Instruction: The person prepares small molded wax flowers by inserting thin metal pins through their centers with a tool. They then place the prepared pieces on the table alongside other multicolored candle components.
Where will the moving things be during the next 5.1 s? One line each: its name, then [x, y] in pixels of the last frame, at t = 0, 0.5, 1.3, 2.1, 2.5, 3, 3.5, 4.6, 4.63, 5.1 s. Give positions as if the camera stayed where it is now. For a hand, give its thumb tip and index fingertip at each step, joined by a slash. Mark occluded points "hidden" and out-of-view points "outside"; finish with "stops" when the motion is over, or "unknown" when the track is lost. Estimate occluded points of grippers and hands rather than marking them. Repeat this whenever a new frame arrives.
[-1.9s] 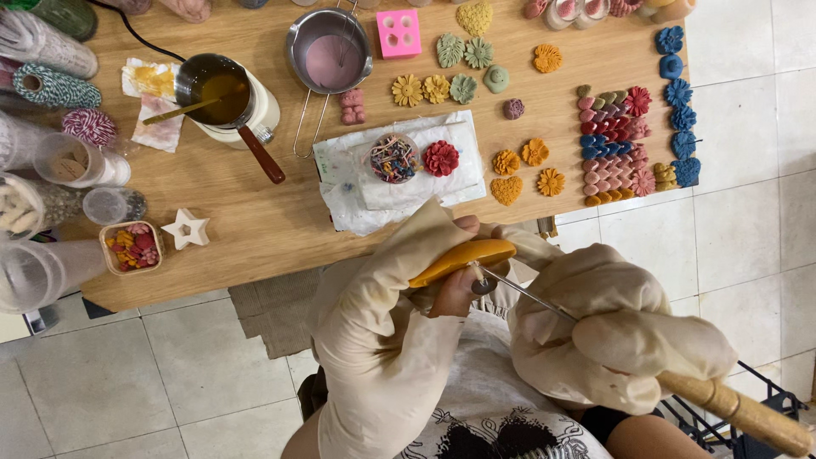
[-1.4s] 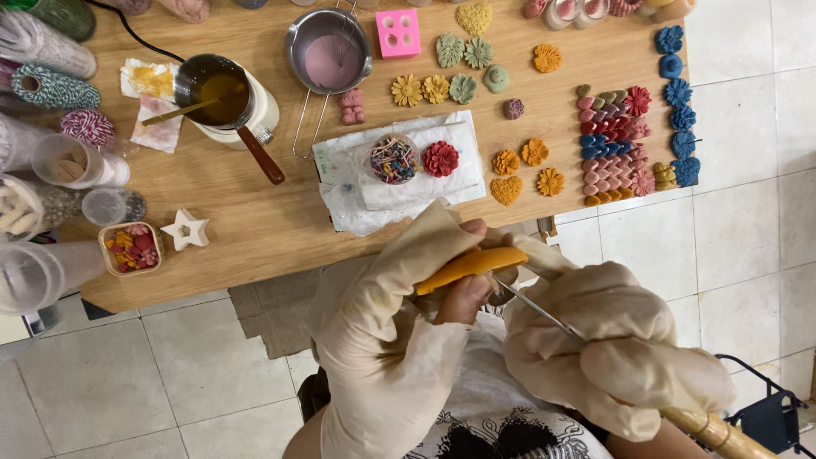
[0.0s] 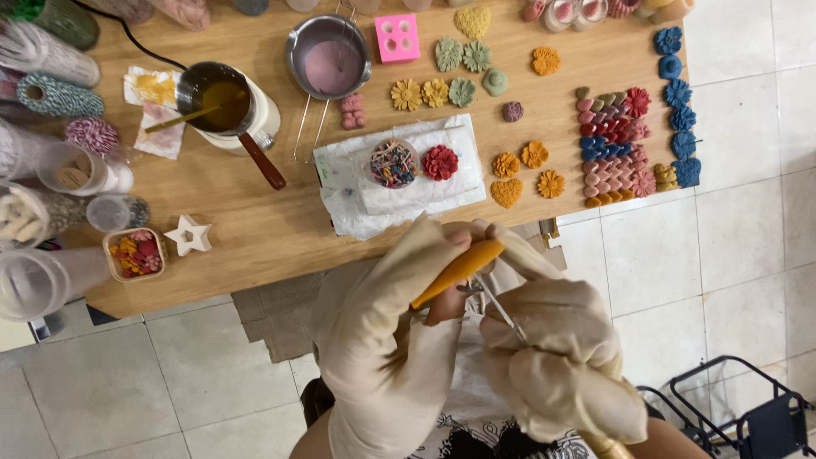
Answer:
round orange wax figure: [459, 270] [416, 242] [419, 206] [430, 209] [429, 212] [425, 206] [443, 243] [463, 300] [463, 300] [446, 249]
wooden-handled awl: [567, 389] [593, 366] [478, 147] [472, 140] stops
wick with metal tab: [469, 288] hidden hidden hidden hidden hidden hidden hidden hidden [464, 269]
left hand: [454, 272]/[446, 243] [419, 247]/[365, 212] [413, 241]/[401, 179] [436, 232]/[436, 176] [438, 235]/[422, 174] [441, 229]/[419, 177] [454, 282]/[440, 234] [465, 319]/[451, 273] [465, 319]/[451, 274] [452, 270]/[445, 233]
right hand: [479, 342]/[490, 350] [524, 332]/[513, 337] [476, 139]/[473, 134] [455, 223]/[459, 196] [450, 235]/[455, 204] [452, 232]/[461, 203] [468, 248]/[470, 225] [508, 304]/[504, 279] [506, 305]/[504, 279] [473, 264]/[472, 236]

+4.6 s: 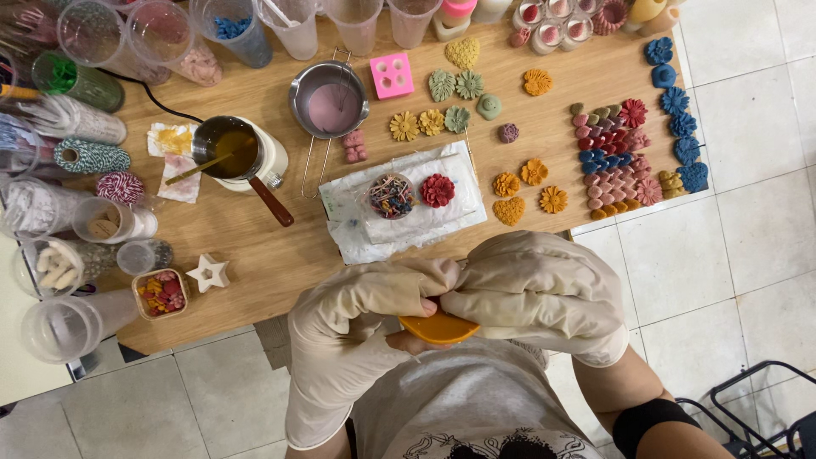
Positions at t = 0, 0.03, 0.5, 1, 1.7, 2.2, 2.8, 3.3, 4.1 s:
round orange wax figure: [440, 328] [440, 328] [427, 277] [434, 237] [483, 249] [562, 224] [588, 220] [589, 217] hidden
left hand: [439, 347]/[424, 304] [439, 347]/[424, 305] [435, 297]/[426, 263] [410, 239]/[416, 221] [463, 237]/[463, 220] [503, 226]/[497, 213] [518, 251]/[511, 242] [513, 248]/[504, 241] [473, 272]/[476, 252]
right hand: [489, 328]/[481, 305] [486, 329]/[479, 305] [455, 291]/[449, 264] [454, 281]/[455, 207] [501, 269]/[515, 221] [562, 242]/[586, 208] [578, 217]/[617, 221] [582, 217]/[623, 227] [574, 200]/[589, 188]

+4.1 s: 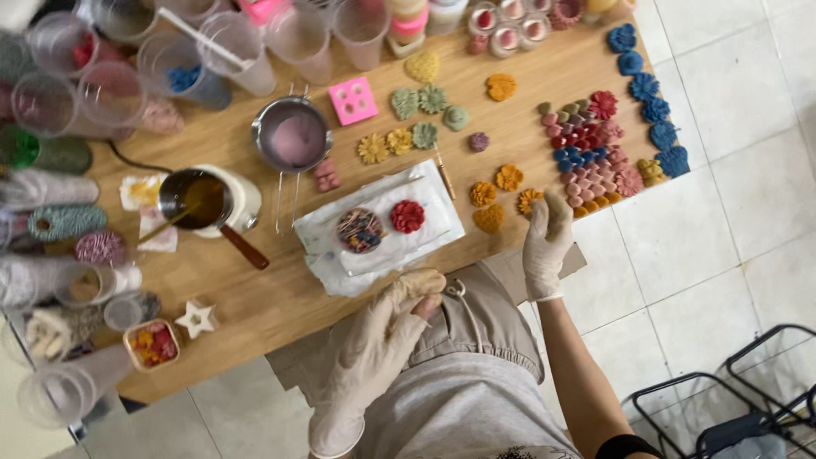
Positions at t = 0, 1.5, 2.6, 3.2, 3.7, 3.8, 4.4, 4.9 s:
wick with metal tab: hidden [373, 211] [433, 357] [435, 285] [456, 262] [472, 243] [534, 230] [578, 221]
left hand: [426, 310]/[430, 287] [324, 311]/[311, 281] [423, 378]/[420, 352] [336, 251]/[320, 230] [354, 250]/[344, 237] [351, 250]/[338, 231] [473, 238]/[470, 207] [498, 190]/[493, 165]
right hand: [541, 206]/[554, 192] [376, 226]/[380, 226] [447, 365]/[454, 349] [451, 288]/[446, 278] [466, 270]/[461, 259] [482, 255]/[477, 247] [577, 207]/[573, 200] [586, 227]/[581, 215]

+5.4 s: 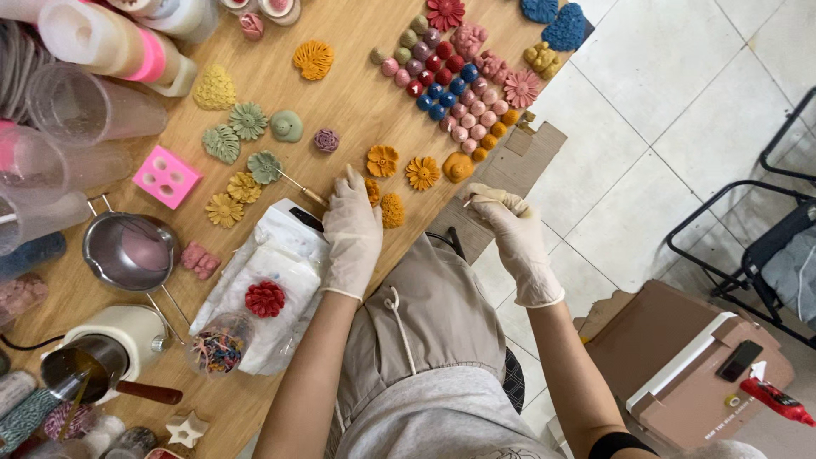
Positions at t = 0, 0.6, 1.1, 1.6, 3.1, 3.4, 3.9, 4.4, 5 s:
red wax flower: [265, 298] [265, 298] [265, 301] outside outside outside outside outside outside
wick with metal tab: [467, 201] [467, 199] [320, 305] outside outside outside outside outside outside
left hand: [377, 210]/[344, 166] [372, 247]/[339, 200] [258, 336]/[217, 297] outside outside outside outside outside outside
right hand: [479, 201]/[473, 191] [478, 205]/[472, 197] [333, 296]/[317, 282] outside outside outside outside outside outside

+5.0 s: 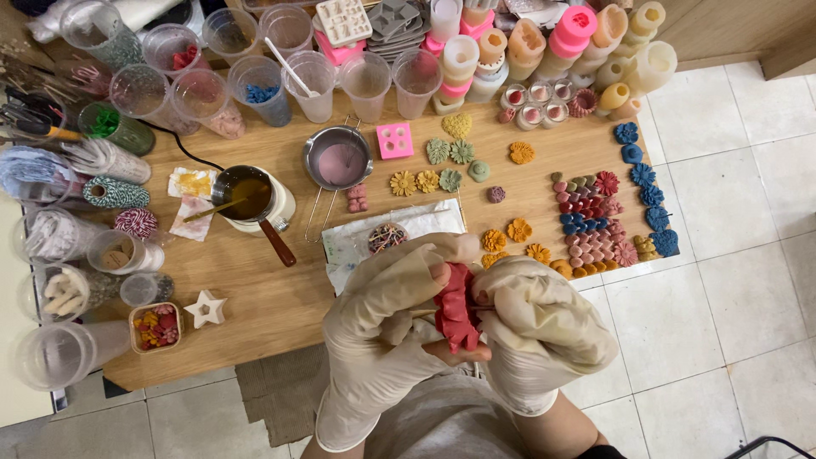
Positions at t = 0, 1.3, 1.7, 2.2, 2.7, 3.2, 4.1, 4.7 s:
red wax flower: [456, 307] [453, 305] [447, 281] [441, 254] [407, 242] [361, 241] [612, 171] [583, 171]
left hand: [483, 359]/[438, 273] [480, 354]/[445, 267] [473, 321]/[435, 237] [448, 290]/[443, 225] [418, 275]/[391, 212] [368, 266]/[349, 216] [452, 299]/[450, 236] [443, 279]/[448, 223]
right hand: [486, 304]/[499, 313] [507, 335]/[488, 310] [506, 316]/[482, 282] [458, 283]/[485, 245] [464, 264]/[485, 257] [405, 245]/[411, 205] [607, 175]/[619, 156] [590, 159]/[593, 155]

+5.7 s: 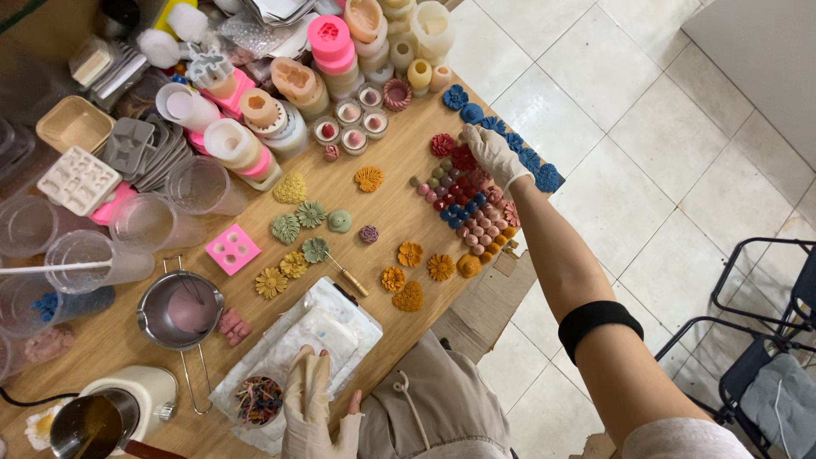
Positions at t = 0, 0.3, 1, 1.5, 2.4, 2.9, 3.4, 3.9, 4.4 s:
clear cup of colored wicks: [258, 400] [258, 400] [258, 400] [258, 400] [261, 420] [256, 423] [262, 428] stops
left hand: [355, 396]/[321, 354] [365, 398]/[329, 354] [390, 424]/[368, 385] [291, 435]/[227, 431] [270, 432]/[243, 419] [243, 424]/[239, 410] [249, 426]/[244, 410] [249, 429]/[245, 411] [245, 450]/[236, 438]
right hand: [465, 131]/[464, 138] [442, 150]/[455, 135] [377, 247]/[374, 228] [295, 398]/[282, 388] [280, 412]/[258, 414] [255, 448]/[234, 418] [272, 434]/[248, 426] [281, 442]/[263, 440] [279, 418]/[262, 393]

